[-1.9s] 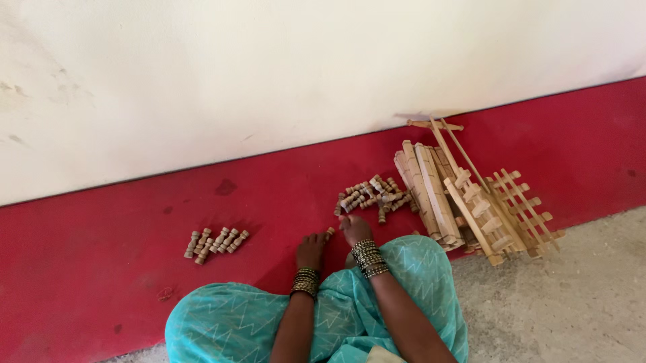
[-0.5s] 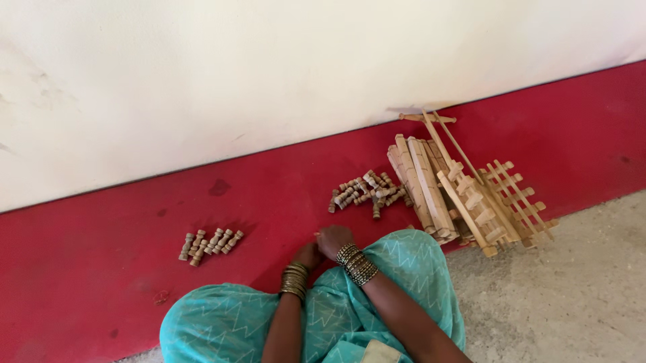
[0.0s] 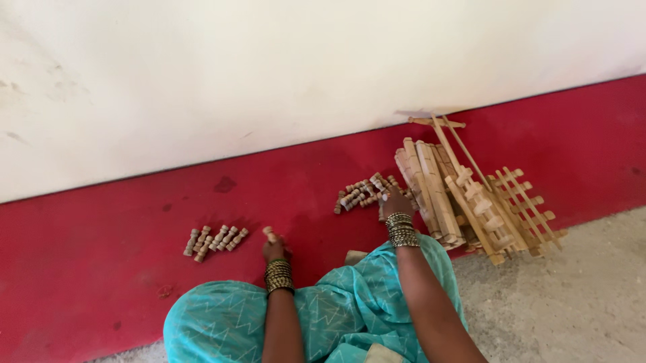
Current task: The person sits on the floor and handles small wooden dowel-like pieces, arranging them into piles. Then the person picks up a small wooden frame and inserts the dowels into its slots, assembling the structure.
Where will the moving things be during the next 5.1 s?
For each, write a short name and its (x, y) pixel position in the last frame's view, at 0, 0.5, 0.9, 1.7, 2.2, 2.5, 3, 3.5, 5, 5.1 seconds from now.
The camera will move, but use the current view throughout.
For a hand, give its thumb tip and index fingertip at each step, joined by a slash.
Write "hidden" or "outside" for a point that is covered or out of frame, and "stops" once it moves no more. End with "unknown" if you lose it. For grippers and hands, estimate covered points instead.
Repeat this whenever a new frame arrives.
small turned wooden spindle: (271, 236) (248, 246) (227, 255) stops
small turned wooden spindle: (368, 200) (344, 205) (321, 210) (325, 230) hidden hidden hidden (318, 239) (244, 253) (244, 253)
small turned wooden spindle: (371, 203) (371, 203) (371, 203) (371, 203) (371, 203) (371, 203) (371, 203) (371, 203) (328, 234) (327, 235)
left hand: (267, 223)/(281, 235) (224, 273)/(222, 257) (290, 217)/(295, 212) (329, 233)/(334, 228) (311, 228)/(319, 233) (321, 243)/(321, 235) (323, 243)/(329, 230) (320, 240)/(311, 220) (328, 240)/(326, 225) (333, 238)/(328, 221)
right hand: (384, 194)/(390, 188) (383, 193)/(385, 188) (324, 218)/(315, 210) (330, 210)/(322, 210) (316, 238)/(306, 224) (317, 248)/(311, 240) (321, 245)/(327, 253) (331, 227)/(317, 227) (323, 229)/(333, 234) (326, 223)/(337, 228)

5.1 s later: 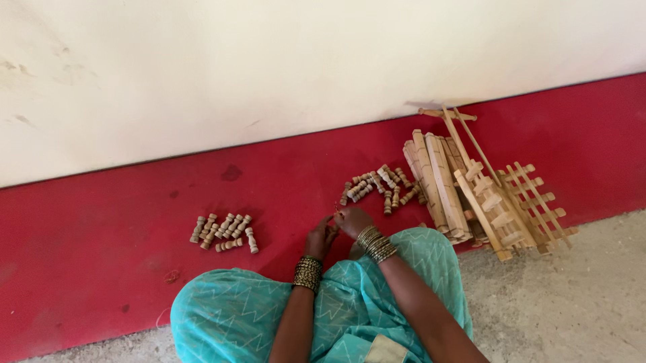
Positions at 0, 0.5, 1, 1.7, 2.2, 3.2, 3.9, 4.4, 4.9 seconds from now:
small turned wooden spindle: (332, 226) (306, 224) (279, 223) (255, 220) stops
small turned wooden spindle: (388, 203) (388, 203) (388, 196) (321, 226) (320, 233) hidden hidden (264, 222) (274, 233)
left hand: (337, 230)/(333, 213) (333, 235)/(321, 213) (278, 210)/(282, 211) (310, 218)/(323, 221) (315, 226)/(311, 225) (322, 233)/(325, 224) (337, 233)/(338, 236) (263, 220)/(272, 226) (250, 227)/(250, 229)
right hand: (332, 214)/(342, 220) (330, 220)/(337, 223) (378, 204)/(383, 199) (326, 227)/(320, 226) (337, 201)/(330, 200) (320, 235)/(324, 231) (324, 216)/(335, 222) (356, 209)/(354, 192) (353, 202)/(352, 192)

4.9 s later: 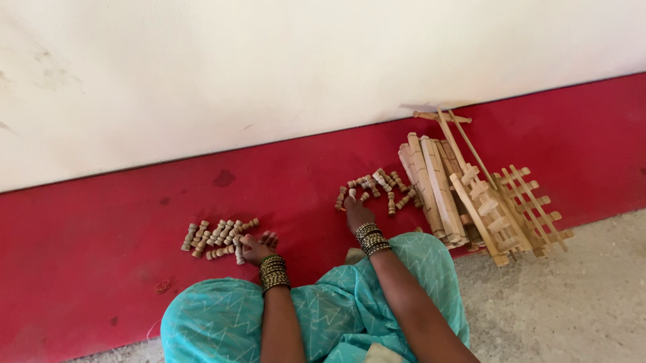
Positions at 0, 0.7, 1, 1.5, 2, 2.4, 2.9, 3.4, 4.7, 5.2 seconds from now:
small turned wooden spindle: (352, 196) (299, 226) (323, 226) hidden hidden hidden hidden hidden (254, 240) (254, 240)
small turned wooden spindle: (363, 197) (363, 197) (363, 197) (363, 197) (363, 197) (363, 197) (363, 197) (363, 197) (329, 221) (311, 215)
left hand: (244, 232)/(244, 233) (302, 217)/(306, 213) (331, 231)/(318, 211) (327, 227)/(306, 202) (323, 233)/(311, 208) (322, 243)/(326, 220) (323, 245)/(316, 232) (326, 238)/(332, 216) (310, 234)/(306, 222) (320, 247)/(321, 228)
right hand: (348, 205)/(347, 195) (319, 215)/(312, 215) (333, 198)/(321, 205) (318, 227)/(317, 223) (313, 234)/(313, 230) (324, 243)/(328, 242) (320, 246)/(316, 239) (324, 234)/(327, 246) (336, 213)/(328, 218) (321, 226)/(301, 212)

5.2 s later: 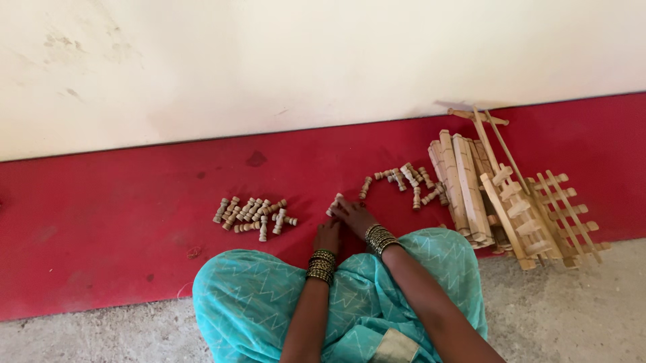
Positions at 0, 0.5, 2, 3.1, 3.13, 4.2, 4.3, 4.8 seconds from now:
small turned wooden spindle: (334, 205) (340, 209) hidden (294, 202) stops
small turned wooden spindle: (364, 188) (364, 188) (364, 188) (340, 223) (338, 224) (345, 222) (345, 222) (287, 215)
left hand: (339, 238)/(342, 219) (335, 225)/(339, 213) (327, 241)/(322, 236) (337, 237)/(333, 220) (337, 237)/(333, 221) (336, 220)/(338, 207) (338, 221)/(340, 210) (295, 212)/(279, 205)
right hand: (342, 217)/(325, 201) (348, 199)/(340, 196) (325, 239)/(325, 234) (347, 218)/(338, 216) (348, 214)/(341, 213) (328, 217)/(334, 221) (334, 221)/(351, 220) (392, 195)/(389, 184)

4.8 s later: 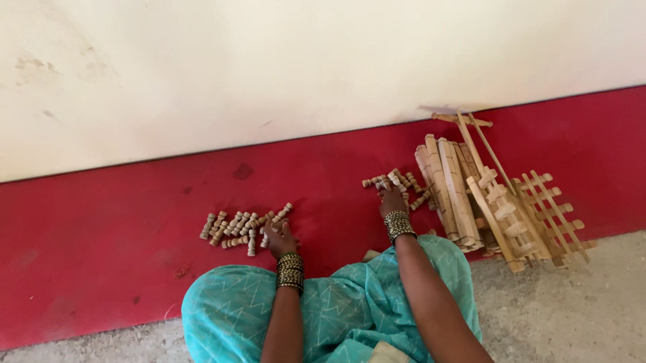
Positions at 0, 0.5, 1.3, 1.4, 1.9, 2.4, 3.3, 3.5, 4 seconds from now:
small turned wooden spindle: (387, 186) (340, 217) hidden hidden hidden (327, 230) (314, 231) stops
left hand: (286, 222)/(270, 215) (318, 232)/(311, 206) (330, 232)/(326, 228) (330, 233)/(325, 228) (337, 237)/(334, 235) (324, 229)/(318, 230) (320, 225)/(299, 214) (323, 225)/(306, 212) (330, 222)/(318, 210)
right hand: (383, 200)/(379, 189) (341, 211)/(339, 217) (325, 228)/(318, 210) (326, 229)/(319, 214) (334, 248)/(342, 249) (338, 237)/(349, 235) (422, 168)/(447, 139) (336, 171)/(327, 140) (266, 251)/(275, 250)

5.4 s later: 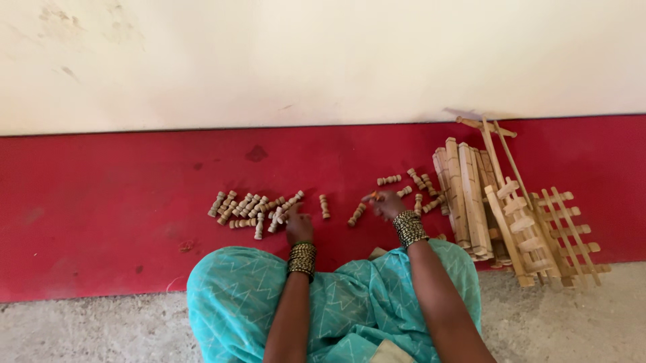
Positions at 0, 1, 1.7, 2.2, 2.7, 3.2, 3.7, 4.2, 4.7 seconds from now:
small turned wooden spindle: (357, 214) (332, 216) (335, 232) (343, 214) (328, 216) hidden hidden hidden (296, 223)
small turned wooden spindle: (403, 193) (403, 193) (403, 193) (403, 193) (403, 193) (403, 194) (371, 215) (366, 216) (338, 231)
left hand: (305, 211)/(301, 200) (345, 222)/(338, 214) (337, 230)/(334, 227) (339, 220)/(338, 205) (326, 206)/(328, 204) (301, 222)/(293, 211) (305, 219)/(303, 210) (310, 219)/(307, 209) (334, 224)/(334, 212)
right hand: (366, 199)/(362, 199) (335, 212)/(331, 211) (338, 237)/(337, 235) (343, 199)/(350, 216) (335, 217)/(329, 222) (391, 203)/(391, 190) (360, 183)/(374, 178) (364, 210)/(363, 196) (339, 226)/(335, 225)

